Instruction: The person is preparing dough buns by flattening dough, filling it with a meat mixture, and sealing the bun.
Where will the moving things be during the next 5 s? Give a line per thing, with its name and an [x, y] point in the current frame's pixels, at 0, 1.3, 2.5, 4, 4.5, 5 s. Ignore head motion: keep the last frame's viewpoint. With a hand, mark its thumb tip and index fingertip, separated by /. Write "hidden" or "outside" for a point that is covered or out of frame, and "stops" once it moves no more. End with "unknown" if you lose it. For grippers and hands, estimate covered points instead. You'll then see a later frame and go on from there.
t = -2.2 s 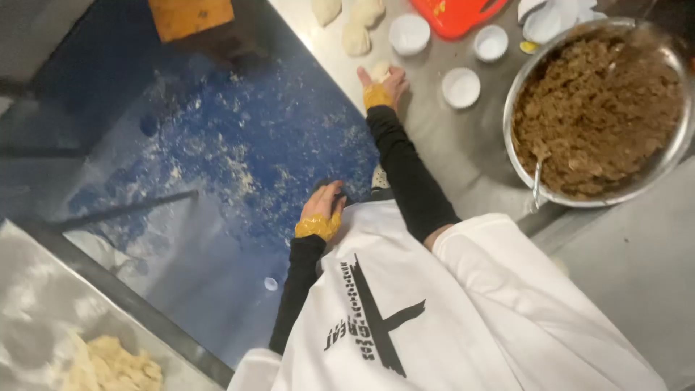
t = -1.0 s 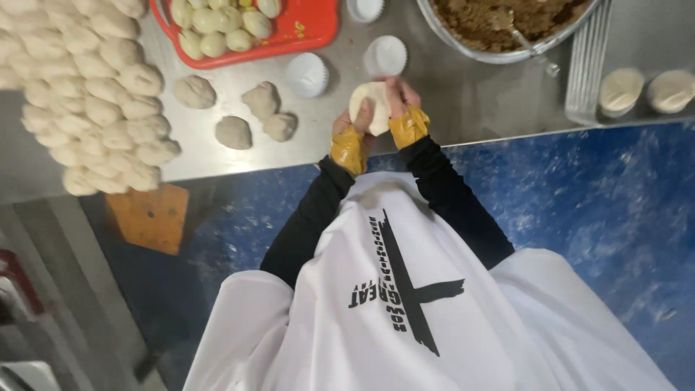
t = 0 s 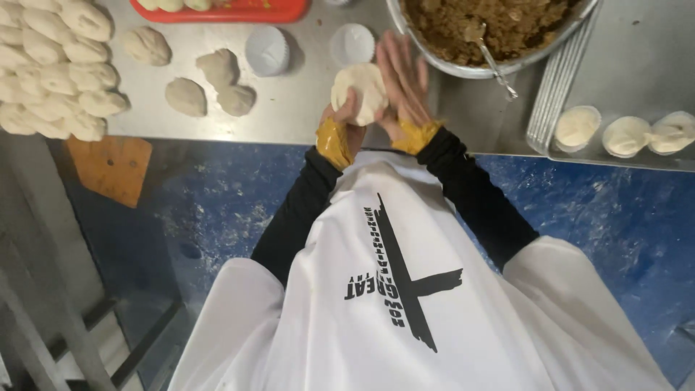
dough piece / bun: [359, 92] [293, 80] [297, 99] [389, 120] [396, 123] [381, 99]
left hand: [347, 89]/[363, 79] [259, 71]/[299, 63] [291, 93]/[313, 78] [375, 103]/[390, 100] [385, 104]/[402, 101] [368, 85]/[381, 76]
right hand: [372, 113]/[375, 61] [287, 125]/[289, 72] [291, 137]/[302, 72] [415, 85]/[425, 69] [399, 93]/[405, 90] [391, 83]/[401, 58]

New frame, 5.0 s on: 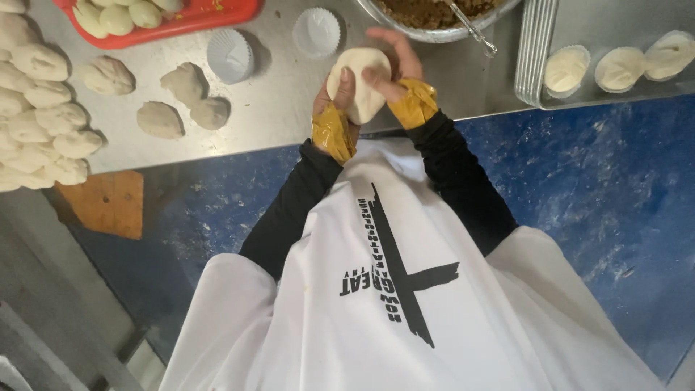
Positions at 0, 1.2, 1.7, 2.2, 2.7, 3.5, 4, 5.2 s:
dough piece / bun: [359, 84] [358, 77] [343, 78] [328, 73] [334, 58] outside outside [405, 13]
metal spoon: [465, 22] [465, 22] outside outside outside outside outside [451, 1]
left hand: [342, 72]/[355, 59] [357, 91]/[353, 69] [343, 88]/[338, 66] [331, 91]/[326, 67] [336, 80]/[328, 44] outside outside [399, 11]/outside
right hand: [366, 64]/[371, 35] [419, 43]/[438, 15] outside outside [456, 15]/outside outside outside [492, 17]/[494, 12]

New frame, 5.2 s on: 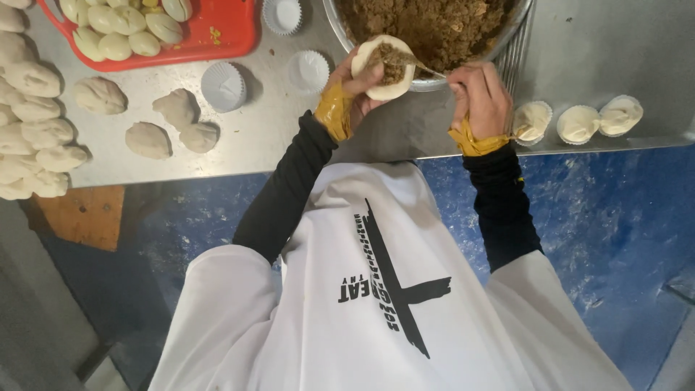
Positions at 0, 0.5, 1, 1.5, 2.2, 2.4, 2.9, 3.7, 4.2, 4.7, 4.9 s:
dough piece / bun: [383, 67] [374, 77] [335, 88] [329, 86] [367, 59] [371, 63] [338, 101] [209, 155] [187, 172] [187, 154] [190, 154]
metal spoon: [421, 66] [412, 78] [422, 32] [426, 45] [411, 63] [414, 66] [433, 71] [407, 73] stops
boiled egg half: hidden hidden hidden hidden hidden hidden hidden hidden [166, 9] [187, 18] [187, 20]
left hand: [378, 67]/[383, 44] [378, 89]/[374, 49] [331, 89]/[330, 63] [325, 87]/[322, 62] [353, 51]/[360, 30] [360, 58]/[365, 33] [331, 95]/[333, 72] [208, 159]/[201, 133] [187, 174]/[176, 152] [186, 157]/[175, 133] [189, 157]/[180, 133]
right hand: [458, 80]/[458, 77] [448, 88]/[448, 88] [443, 41]/[441, 33] [456, 44]/[448, 36] [437, 81]/[437, 76] [441, 85]/[440, 80] [445, 84]/[446, 79] [217, 80]/[210, 64] [176, 21]/outside [192, 28]/[172, 8] [189, 28]/[173, 10]

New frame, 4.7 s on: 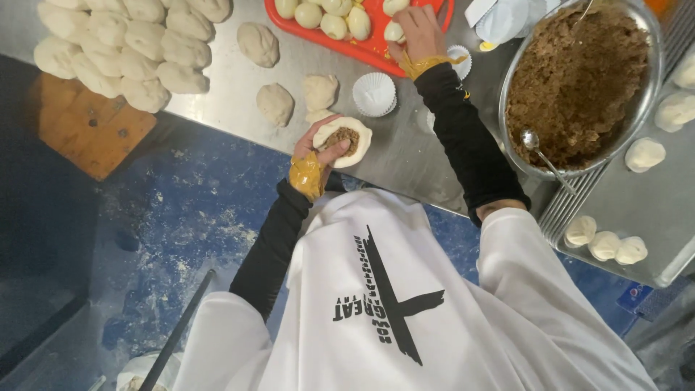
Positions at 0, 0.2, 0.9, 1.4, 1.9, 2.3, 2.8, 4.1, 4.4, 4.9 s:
dough piece / bun: [343, 141] [345, 142] [343, 139] [347, 129] [344, 129] [347, 124] [371, 118] [391, 129] [395, 132] [399, 131]
boiled egg slice: hidden hidden hidden hidden [380, 38] [386, 33] [378, 98] [395, 127] [397, 134] [394, 127]
boiled egg half: [394, 32] [394, 33] [402, 49] stops
left hand: [345, 144]/[340, 118] [347, 145]/[343, 119] [344, 141]/[340, 117] [350, 132]/[345, 105] [347, 130]/[342, 107] [349, 125]/[345, 101] [347, 94]/[371, 92] [384, 120]/[395, 100] [396, 124]/[404, 102] [403, 134]/[405, 105]
right hand: [393, 40]/[395, 19] [392, 40]/[394, 22] [390, 22]/[395, 18] [392, 29]/[398, 13] [382, 52]/[387, 36] [387, 41]/[397, 31] [384, 107]/[384, 86] [402, 144]/[406, 135] [407, 141]/[405, 122] [421, 149]/[426, 119]

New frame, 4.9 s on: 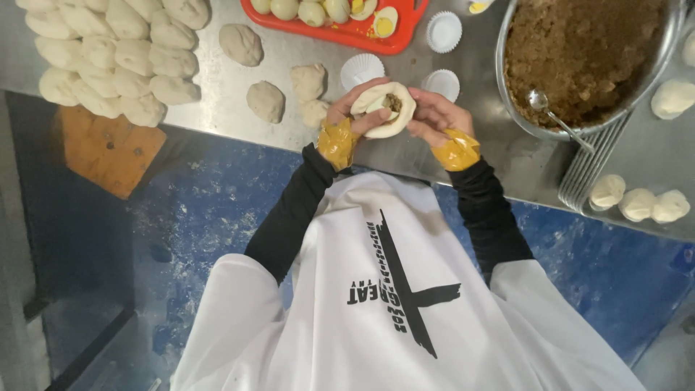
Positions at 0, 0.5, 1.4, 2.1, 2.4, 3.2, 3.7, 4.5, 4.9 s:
dough piece / bun: [383, 110] [389, 113] [382, 120] [374, 102] [378, 108] [380, 93] [377, 103] [385, 96] [380, 104]
left hand: [386, 113]/[385, 82] [396, 116]/[395, 86] [388, 124]/[398, 95] [381, 106]/[377, 76] [382, 107]/[381, 86] [372, 85]/[375, 72] [378, 103]/[386, 81] [373, 82]/[390, 66] [361, 66]/[394, 73]
right hand: [408, 126]/[411, 93] [408, 118]/[409, 101] [395, 117]/[399, 104] [394, 119]/[404, 107] [394, 118]/[409, 87] [398, 106]/[408, 86] [392, 111]/[394, 93] [399, 107]/[406, 98] [390, 114]/[404, 95]

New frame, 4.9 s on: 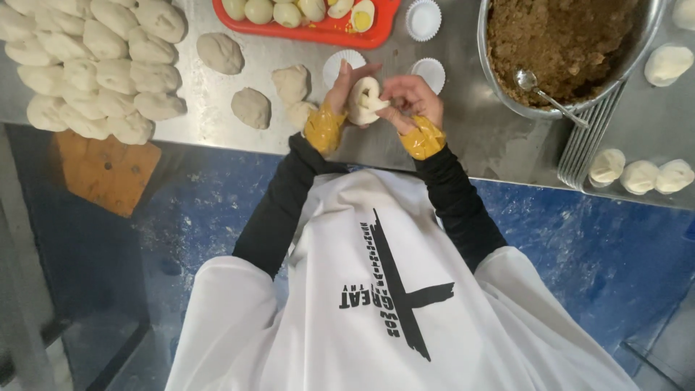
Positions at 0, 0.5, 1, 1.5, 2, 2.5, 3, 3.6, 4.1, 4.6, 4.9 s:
dough piece / bun: [365, 101] [360, 106] [370, 110] [375, 119] [370, 116] [382, 146] [444, 85] [419, 90] [422, 95] [402, 96] [418, 114]
white paper liner: [428, 75] [428, 75] [428, 75] [428, 75] [428, 75] [428, 75] [428, 75] [428, 75] [427, 91] [413, 85] [457, 107]
left hand: [341, 65]/[377, 69] [327, 74]/[367, 83] [343, 64]/[387, 91] [383, 56]/[401, 91] [354, 74]/[391, 103] [370, 121]/[384, 131] [341, 106]/[350, 110] [377, 102]/[385, 103] [368, 99]/[375, 105] [367, 78]/[379, 67] [389, 105]/[379, 79]
right hand: [376, 111]/[388, 89] [375, 112]/[378, 102] [383, 120]/[380, 113] [380, 126]/[383, 104] [378, 109]/[381, 94] [392, 150]/[393, 122] [444, 96]/[460, 73] [423, 99]/[430, 78] [414, 102]/[425, 90] [415, 101]/[424, 87] [447, 125]/[442, 105]

